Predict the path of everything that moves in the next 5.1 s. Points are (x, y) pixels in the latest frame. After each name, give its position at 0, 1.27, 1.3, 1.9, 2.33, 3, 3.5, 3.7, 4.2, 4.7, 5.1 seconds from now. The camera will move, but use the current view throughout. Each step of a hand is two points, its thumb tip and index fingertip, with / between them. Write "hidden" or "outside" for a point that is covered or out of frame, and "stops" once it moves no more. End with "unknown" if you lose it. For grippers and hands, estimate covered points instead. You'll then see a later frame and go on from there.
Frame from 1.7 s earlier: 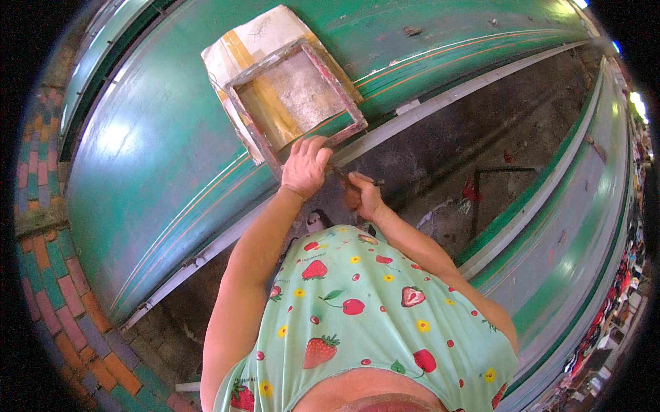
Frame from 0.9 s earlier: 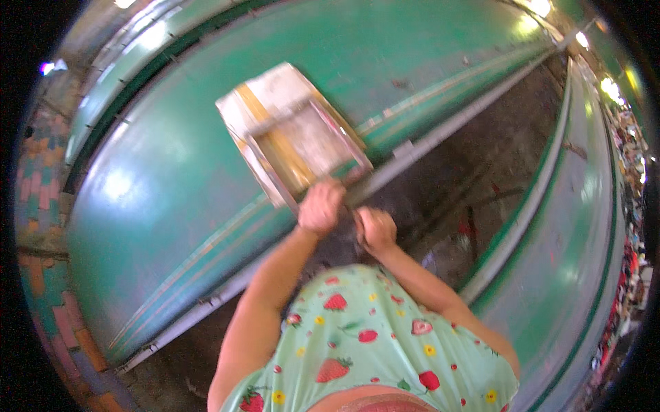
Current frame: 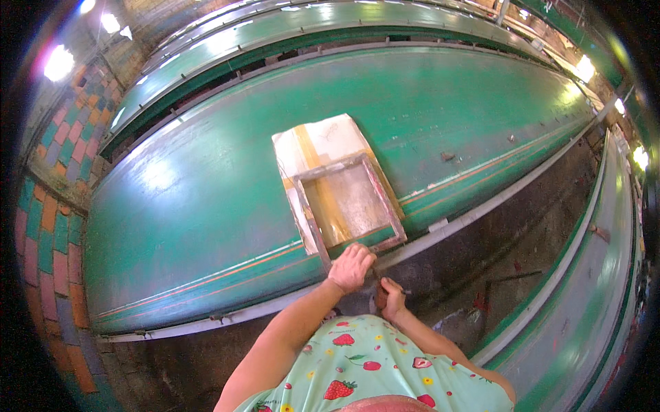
wooden screen frame with taped cardboard backing: (345, 204) (341, 210) (341, 210) (343, 209) (342, 207) (393, 178) (401, 178) (402, 178) (412, 176) stops
Y-shaped socket wrench: (384, 289) (371, 286) (370, 286) (368, 291) (389, 279) (470, 205) (481, 167) (471, 158) stops
small metal rail clamp: (447, 157) (447, 157) (447, 157) (447, 157) (447, 157) (447, 157) (447, 157) (453, 155) (468, 151) (473, 182) (471, 199)
left hand: (364, 267)/(372, 256) (306, 245)/(304, 245) (306, 246)/(304, 246) (310, 243)/(307, 239) (317, 250)/(306, 235) (381, 216)/(365, 205) (393, 220)/(372, 206) (398, 218)/(377, 204) (409, 220)/(385, 206) (411, 217)/(387, 202) (410, 212)/(387, 199)
right hand: (381, 278)/(378, 284) (368, 295)/(362, 295) (368, 296)/(361, 296) (363, 290)/(356, 284) (384, 289)/(377, 284) (460, 209)/(458, 204) (468, 171)/(463, 155) (440, 170)/(430, 158) (459, 163)/(456, 158) (459, 202)/(458, 193) (453, 210)/(456, 200)

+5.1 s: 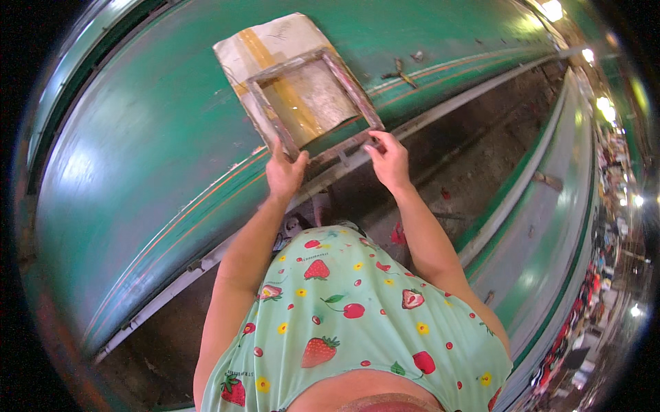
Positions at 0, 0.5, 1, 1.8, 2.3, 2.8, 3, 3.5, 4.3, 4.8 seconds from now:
Y-shaped socket wrench: (400, 74) (400, 74) (400, 74) (400, 74) (400, 74) (400, 74) (395, 73) (402, 122) (360, 190) (357, 186)
small metal rail clamp: (373, 144) (351, 161) (347, 161) (350, 166) (356, 163) hidden hidden hidden hidden hidden
left hand: (306, 154)/(276, 138) (294, 165)/(280, 145) (330, 170)/(341, 140) (340, 159)/(353, 146) (336, 163)/(342, 151) (325, 171)/(332, 162) (327, 171)/(333, 162) (325, 169)/(334, 157) (327, 165)/(338, 150) (325, 173)/(336, 154)
right hand: (367, 148)/(371, 133) (354, 156)/(355, 144) (353, 156)/(354, 145) (350, 163)/(351, 164) (343, 167)/(352, 164) (397, 94)/(397, 77) (387, 90)/(381, 75) (387, 127)/(389, 113) (356, 189)/(352, 177) (348, 180)/(342, 179)

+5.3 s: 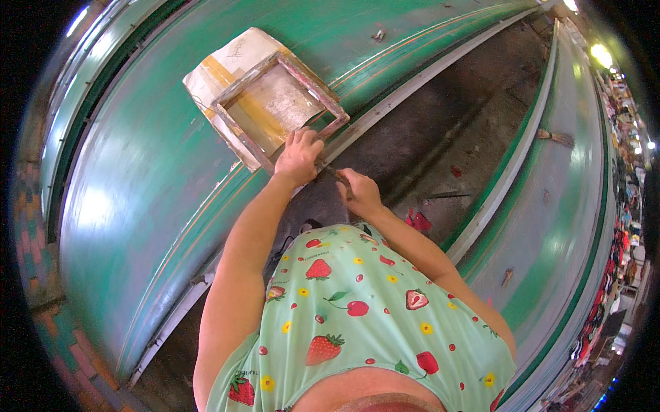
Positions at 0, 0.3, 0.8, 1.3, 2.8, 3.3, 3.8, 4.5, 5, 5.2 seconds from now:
wooden screen frame with taped cardboard backing: (275, 106) (276, 106) (276, 108) (273, 110) (271, 114) (274, 109) (271, 110) (280, 90) (344, 54) (355, 50)
Y-shaped socket wrench: (341, 179) (338, 171) (339, 176) (341, 182) (342, 159) (363, 143) (383, 119) (377, 48) (409, 27) (427, 23)
small metal rail clamp: (378, 35) (378, 35) (378, 35) (378, 35) (378, 35) (378, 35) (378, 35) (393, 37) (401, 38) (402, 36)
left hand: (311, 164)/(319, 146) (312, 161)/(320, 146) (313, 167)/(321, 148) (314, 171)/(319, 158) (261, 163)/(243, 163) (304, 172)/(301, 157) (291, 164)/(282, 156) (270, 142)/(263, 141) (351, 93)/(339, 100) (363, 88)/(349, 93)
right hand: (340, 187)/(340, 176) (341, 177)/(340, 172) (329, 175)/(334, 178) (331, 175)/(333, 188) (326, 160)/(335, 166) (352, 150)/(351, 145) (377, 126)/(376, 104) (371, 55)/(368, 46) (403, 34)/(402, 29) (422, 27)/(421, 19)

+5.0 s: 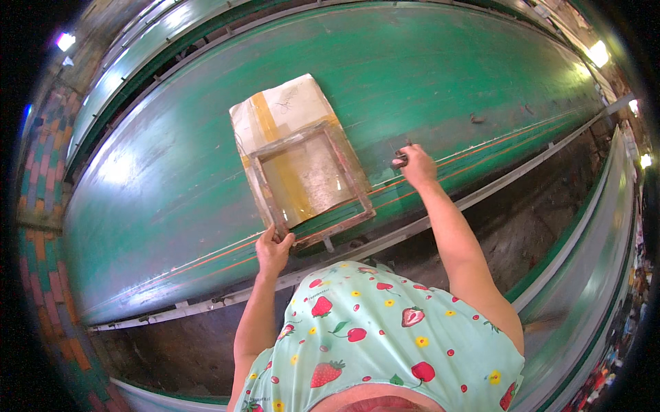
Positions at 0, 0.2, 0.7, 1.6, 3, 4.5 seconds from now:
wooden screen frame with taped cardboard backing: (306, 180) (325, 175) (349, 178) (350, 178) (350, 173) (345, 177)
Y-shaped socket wrench: (406, 153) (439, 146) stops
small metal rail clamp: (399, 161) (404, 156) (410, 162) (397, 238) (383, 241) hidden
left hand: (292, 235)/(280, 237) (311, 230)/(297, 229) (334, 235)/(310, 210) (337, 230)/(314, 209) (374, 239)/(380, 227) (353, 250)/(363, 241)
right hand: (400, 158)/(403, 149) (434, 148)/(437, 135) (415, 166)/(415, 158) (387, 240)/(394, 230) (378, 246)/(384, 245) (439, 163)/(439, 150)

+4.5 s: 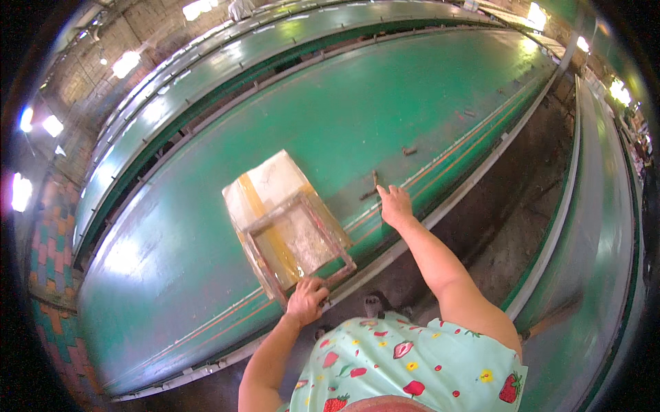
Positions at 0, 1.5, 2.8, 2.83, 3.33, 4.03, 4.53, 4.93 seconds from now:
Y-shaped socket wrench: (376, 190) (338, 317) (345, 318) (345, 317) (354, 317) (357, 318) (400, 246) (392, 225)
left hand: (319, 304)/(326, 295) (326, 296)/(332, 287) (323, 298)/(330, 287) (323, 298)/(330, 286) (327, 302)/(331, 290) (327, 296)/(331, 286) (281, 289)/(265, 282) (276, 295)/(271, 291)
right hand: (383, 202)/(380, 190) (344, 311)/(346, 307) (343, 312)/(347, 309) (343, 312)/(347, 308) (346, 308)/(349, 316) (352, 309)/(351, 315) (395, 252)/(396, 239) (391, 233)/(385, 224)

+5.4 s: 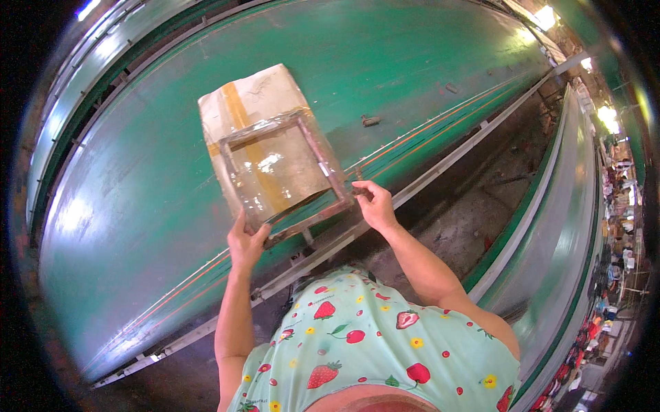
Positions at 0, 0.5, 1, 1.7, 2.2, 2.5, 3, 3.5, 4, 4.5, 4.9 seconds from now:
wooden screen frame with taped cardboard backing: (278, 173) (343, 149) (353, 146) (355, 146) (360, 141) (361, 141) (358, 138) (357, 140) stops
Y-shaped socket wrench: (361, 190) (421, 124) (430, 109) stops
small metal rail clamp: (370, 121) (370, 121) (395, 113) (421, 181) (404, 195) (397, 197) (395, 202) (393, 202) hidden hidden hidden
left hand: (268, 227)/(243, 208) (340, 204)/(312, 187) (350, 202)/(322, 185) (349, 195)/(321, 182) (351, 203)/(340, 185) (377, 211)/(389, 185) (384, 199)/(391, 188) (383, 196)/(386, 190) (386, 200)/(390, 192) (378, 202)/(384, 193) (374, 213)/(381, 200)
right hand: (359, 195)/(355, 184) (420, 128)/(417, 119) (398, 118)/(397, 110) (410, 184)/(413, 175) (393, 197)/(403, 192) (388, 199)/(398, 193) (390, 207)/(392, 203) (388, 207)/(390, 203) (388, 204)/(389, 204) (403, 185)/(405, 189) (421, 127)/(419, 110)

